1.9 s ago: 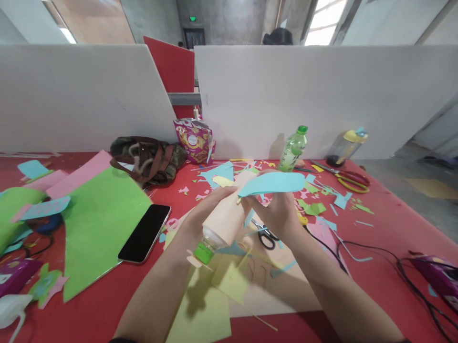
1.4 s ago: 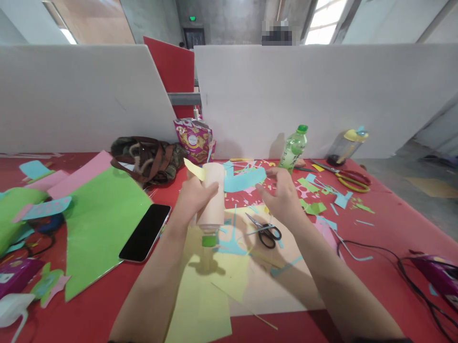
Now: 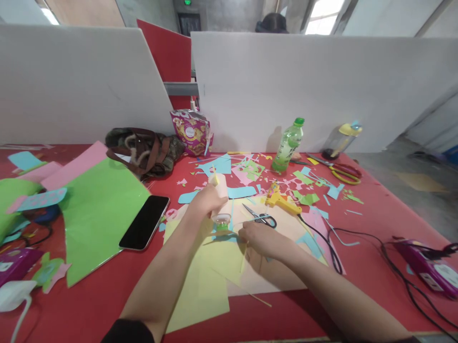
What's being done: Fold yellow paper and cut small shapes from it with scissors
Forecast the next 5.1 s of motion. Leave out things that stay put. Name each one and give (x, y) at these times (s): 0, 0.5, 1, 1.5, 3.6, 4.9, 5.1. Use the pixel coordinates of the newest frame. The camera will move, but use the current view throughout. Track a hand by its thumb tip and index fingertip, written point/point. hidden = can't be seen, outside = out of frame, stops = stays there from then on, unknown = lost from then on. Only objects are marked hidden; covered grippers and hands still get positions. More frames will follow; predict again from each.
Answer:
paper-covered bottle airplane: (221, 198) (217, 183) stops
small yellow paper stick: (243, 258) (239, 204) (239, 205) (231, 196) stops
yellow hot glue gun: (283, 202) (283, 202) (283, 202) (277, 199) (265, 206) stops
left hand: (225, 199)/(216, 198) (229, 203)/(220, 211) (224, 215)/(230, 221) (222, 204)/(225, 206) (232, 197)/(223, 203) stops
right hand: (251, 239)/(245, 245) (254, 217)/(251, 222) (254, 203)/(252, 198) (289, 208)/(284, 200) (258, 216)/(255, 217) (258, 215)/(261, 217) (258, 216)/(260, 216)

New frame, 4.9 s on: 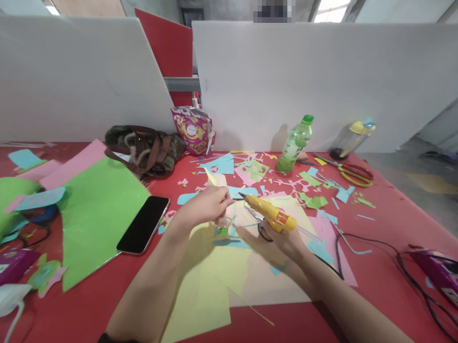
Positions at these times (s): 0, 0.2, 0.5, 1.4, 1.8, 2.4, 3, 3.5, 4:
paper-covered bottle airplane: (218, 184) (218, 184) (218, 184) (218, 184) (218, 184) (216, 197) (244, 167) (236, 175) (233, 177)
small yellow paper stick: (237, 199) (237, 199) (237, 200) (224, 185) (207, 178) (197, 173) (206, 169) hidden hidden
yellow hot glue gun: (272, 213) (272, 215) (277, 210) (286, 201) (300, 216) stops
left hand: (234, 201)/(226, 208) (234, 200)/(226, 208) (235, 201)/(226, 209) (219, 193)/(213, 197) (202, 185)/(198, 189) (187, 179)/(192, 185) (204, 174)/(200, 175) (200, 168)/(202, 171) (197, 168)/(201, 173)
right hand: (262, 220)/(266, 222) (262, 221)/(264, 221) (265, 217)/(271, 224) (287, 207)/(291, 199) (264, 210)/(265, 199) (215, 212)/(225, 192) (253, 174)/(251, 178) (250, 177)/(241, 182) (248, 180)/(241, 179)

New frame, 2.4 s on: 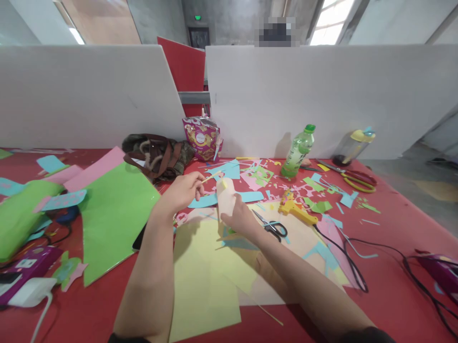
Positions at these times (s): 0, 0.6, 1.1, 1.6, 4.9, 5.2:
paper-covered bottle airplane: (226, 200) (252, 172) (245, 179) (242, 181) (244, 179) (250, 175)
small yellow paper stick: (209, 177) (218, 174) hidden hidden hidden hidden
left hand: (200, 183)/(205, 188) (216, 178)/(213, 179) (211, 173)/(213, 176) (209, 173)/(212, 178) unknown
right hand: (224, 214)/(233, 196) (260, 178)/(258, 182) (257, 182)/(249, 186) (255, 185)/(249, 184) (252, 189)/(250, 178) (250, 190)/(258, 172)

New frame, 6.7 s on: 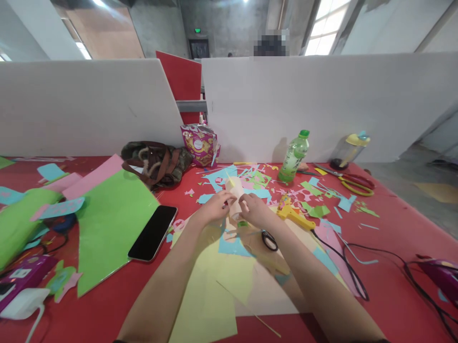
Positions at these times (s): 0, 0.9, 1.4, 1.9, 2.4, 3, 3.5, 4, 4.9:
blue paper offcut: (233, 245) (233, 245) (233, 245) (233, 245) (233, 245) (236, 247) (238, 247) (230, 241) (204, 205)
left hand: (227, 205)/(237, 200) (217, 207)/(227, 200) (218, 227)/(226, 219) (240, 277)/(246, 257) (232, 255)/(233, 256) (226, 250)/(231, 244) (225, 248)/(232, 242) (219, 244)/(224, 238) (197, 224)/(198, 212)
right hand: (240, 213)/(237, 205) (254, 200)/(252, 198) (267, 232)/(261, 228) (269, 238)/(263, 239) (273, 242)/(267, 241) (252, 265)/(249, 270) (253, 264)/(252, 270) (255, 263)/(251, 266) (247, 334)/(226, 284)

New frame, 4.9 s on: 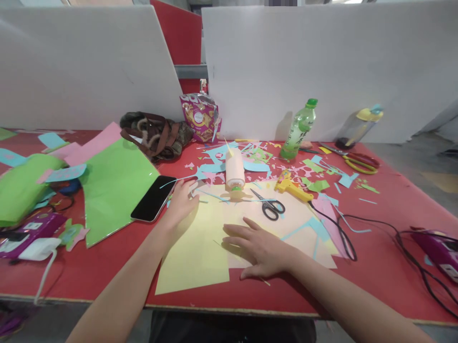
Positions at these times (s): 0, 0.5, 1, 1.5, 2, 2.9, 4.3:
black-handled scissors: (268, 205) (268, 205) (268, 205) (268, 205) (268, 205) (279, 194) (284, 193)
yellow paper sheet: (196, 246) (196, 246) (196, 246) (196, 246) (196, 246) (199, 245) (213, 233)
yellow paper offcut with thin tail: (233, 238) (244, 234) (274, 230) (322, 182) (324, 178) stops
peach paper sheet: (273, 235) (273, 235) (273, 235) (273, 235) (273, 238) (274, 222) (294, 218)
left hand: (197, 192)/(198, 181) (212, 216)/(210, 200) (211, 207)/(207, 197) (206, 203)/(203, 200) (206, 210)/(201, 197) (209, 209)/(201, 199) (195, 190)/(196, 190)
right hand: (241, 280)/(223, 242) (246, 246)/(232, 224) (267, 214)/(255, 217) (323, 189)/(310, 183) (252, 264)/(238, 237) (278, 235)/(266, 216) (247, 240)/(239, 236)

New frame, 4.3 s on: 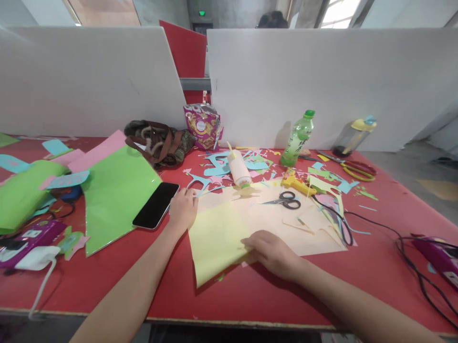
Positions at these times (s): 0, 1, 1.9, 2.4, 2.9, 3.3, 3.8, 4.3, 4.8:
yellow paper sheet: (218, 240) (230, 234) (247, 231) (245, 252) (249, 231) (254, 233) (257, 238) stops
left hand: (197, 197)/(198, 197) (220, 213)/(225, 199) (222, 211)/(232, 213) (240, 239)/(246, 230) (247, 228)/(246, 230) (251, 228)/(254, 239) (247, 226)/(249, 231) (248, 228)/(251, 228) (245, 227)/(252, 227)
right hand: (251, 248)/(242, 244) (267, 233)/(253, 227) (270, 217)/(272, 222) (265, 227)/(259, 214) (270, 217)/(277, 200) (259, 230)/(261, 210) (261, 233)/(259, 213) stops

